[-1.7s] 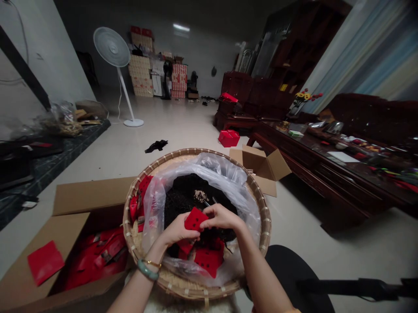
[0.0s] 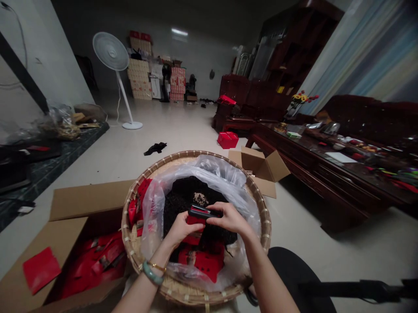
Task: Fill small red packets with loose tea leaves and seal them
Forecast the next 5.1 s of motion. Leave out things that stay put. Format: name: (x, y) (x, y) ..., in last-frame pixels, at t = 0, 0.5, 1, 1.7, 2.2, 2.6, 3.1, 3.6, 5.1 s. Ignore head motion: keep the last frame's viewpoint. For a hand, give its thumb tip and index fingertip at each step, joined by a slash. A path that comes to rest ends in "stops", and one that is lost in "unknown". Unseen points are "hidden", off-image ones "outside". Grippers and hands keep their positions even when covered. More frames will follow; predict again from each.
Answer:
red tea packet: (195, 226) (194, 228) (194, 230) (192, 234) (191, 234) (190, 235) (191, 235) (191, 232) (143, 201)
left hand: (205, 226)/(202, 217) (204, 226)/(200, 219) (206, 229)/(202, 220) (195, 207)/(198, 208) (195, 207)/(197, 209) (194, 208)/(197, 209) (194, 208)/(197, 210) (201, 225)/(200, 212) (202, 255)/(202, 252)
right hand: (207, 221)/(204, 211) (206, 219)/(203, 212) (205, 219)/(203, 213) (204, 219)/(201, 212) (203, 219)/(200, 214) (203, 219)/(200, 214) (203, 219)/(201, 215) (205, 219)/(202, 213) (196, 187)/(193, 179)

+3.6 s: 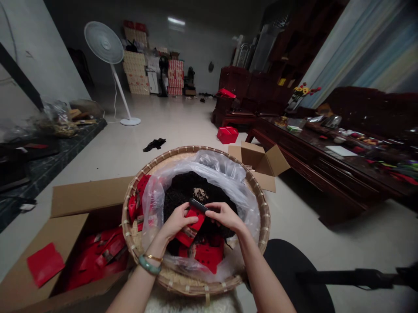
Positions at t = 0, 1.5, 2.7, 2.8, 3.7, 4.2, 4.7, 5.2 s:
red tea packet: (191, 227) (142, 196) (106, 245) stops
black handheld heat sealer: (203, 208) hidden (225, 222) stops
red tea packet: hidden (209, 250) (193, 232) (193, 232) (193, 225) (194, 206) (195, 203) (200, 207)
left hand: (200, 220)/(200, 207) (202, 249)/(202, 245) (191, 217)/(194, 212) (191, 217)/(195, 214) (192, 206)/(192, 208) (188, 210)/(191, 205) (185, 198)/(190, 199) (194, 215)/(200, 198)
right hand: (205, 214)/(202, 208) (195, 183)/(191, 174) (206, 223)/(201, 210) (205, 223)/(201, 211) (198, 211)/(192, 200) (200, 201)/(199, 205) (193, 205)/(188, 203) (201, 200)/(191, 205)

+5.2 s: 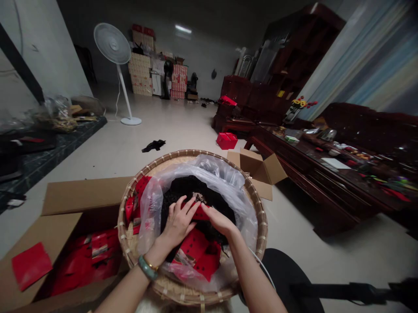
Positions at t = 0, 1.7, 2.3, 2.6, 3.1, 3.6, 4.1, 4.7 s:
red tea packet: (200, 212) (180, 200) (184, 202) (186, 203) (190, 203) (190, 203) (190, 202) (185, 203)
handful of dark tea leaves: hidden hidden (204, 196) (208, 192) (201, 191) (198, 192) (195, 193) hidden
left hand: (193, 220)/(199, 203) (185, 202)/(177, 192) (187, 205)/(181, 193) (189, 206)/(185, 194) (192, 207)/(189, 194) (193, 207)/(189, 194) (193, 207)/(189, 194) (190, 203)/(181, 192)
right hand: (201, 204)/(191, 210) (196, 192)/(194, 181) (209, 190)/(204, 189) (217, 186)/(208, 186) (208, 185)/(205, 182) (205, 185)/(204, 182) (202, 188)/(199, 187) (203, 192)/(199, 189)

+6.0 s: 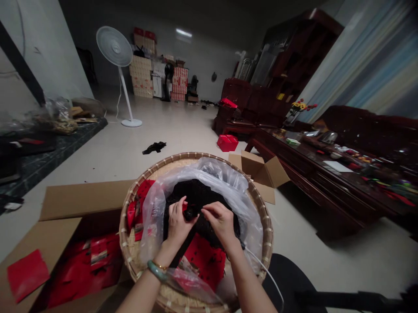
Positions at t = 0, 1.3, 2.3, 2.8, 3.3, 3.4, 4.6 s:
red tea packet: (189, 211) (195, 229) (197, 220) (198, 218) (197, 214) stops
left hand: (195, 213)/(186, 197) (201, 215)/(199, 215) (199, 228)/(203, 214) (199, 230)/(201, 218) (202, 223)/(200, 214) stops
right hand: (205, 209)/(202, 209) (201, 211)/(200, 212) (203, 223)/(200, 223) (202, 218)/(201, 219) (202, 210)/(200, 208) (202, 209)/(200, 208) (211, 196)/(210, 192)

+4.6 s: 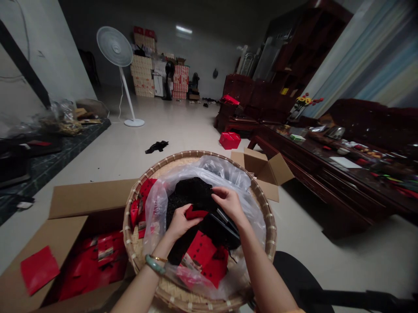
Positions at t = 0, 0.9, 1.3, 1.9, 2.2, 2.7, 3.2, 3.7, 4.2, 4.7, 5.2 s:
black handheld heat sealer: (225, 223) hidden hidden (224, 214) (210, 213) (209, 212) (210, 209) (209, 206) (213, 202) (210, 206) (209, 208)
red tea packet: (195, 213) (196, 219) (197, 221) (193, 219) (198, 226) (197, 230) (195, 231) (194, 227) (195, 220) (197, 224) (193, 224)
left hand: (202, 219)/(200, 210) (198, 206)/(199, 205) (205, 216)/(204, 209) (201, 215)/(200, 211) (211, 228)/(209, 220) (205, 214)/(206, 208) (200, 204)/(204, 205) (196, 205)/(207, 216) (196, 201)/(207, 214) (198, 202)/(206, 207) (198, 198)/(200, 201)
right hand: (212, 194)/(211, 190) (201, 204)/(200, 205) (204, 203)/(203, 203) (219, 220)/(220, 206) (209, 224)/(206, 206) (208, 219)/(203, 209) (205, 217)/(202, 206) (206, 214)/(203, 203) (211, 199)/(211, 209) (204, 210)/(203, 205) (211, 210)/(219, 189)

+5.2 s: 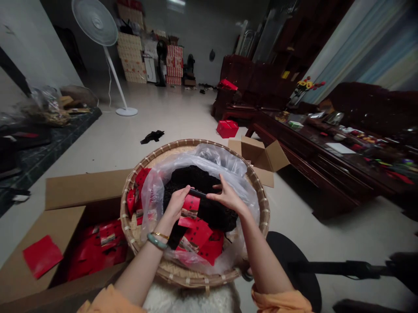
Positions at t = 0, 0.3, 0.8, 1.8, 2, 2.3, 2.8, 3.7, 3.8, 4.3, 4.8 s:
black handheld heat sealer: (203, 195) (203, 194) (209, 187) (217, 202) (219, 206) (221, 211) stops
red tea packet: (189, 210) (190, 209) (189, 214) (195, 187) (133, 188) (100, 214) hidden hidden hidden hidden hidden
red tea packet: hidden hidden hidden (195, 236) (195, 236) (195, 236) (194, 226) (189, 213) (189, 210) stops
left hand: (192, 185)/(195, 189) (193, 185)/(195, 188) (198, 196)/(198, 193) (193, 193)/(197, 197) (201, 223)/(198, 210) (192, 229)/(195, 212) (194, 208)/(193, 204) (194, 195)/(195, 194) (193, 194)/(194, 193) (195, 199)/(197, 197) (194, 199)/(194, 195)
right hand: (206, 197)/(214, 176) (204, 198)/(202, 196) (210, 191)/(211, 189) (213, 177)/(212, 180) (191, 173)/(187, 170) (201, 201)/(198, 199) (200, 209)/(195, 202) (200, 199)/(199, 188) (199, 199)/(198, 188) (205, 199)/(201, 185) (199, 202)/(195, 188)

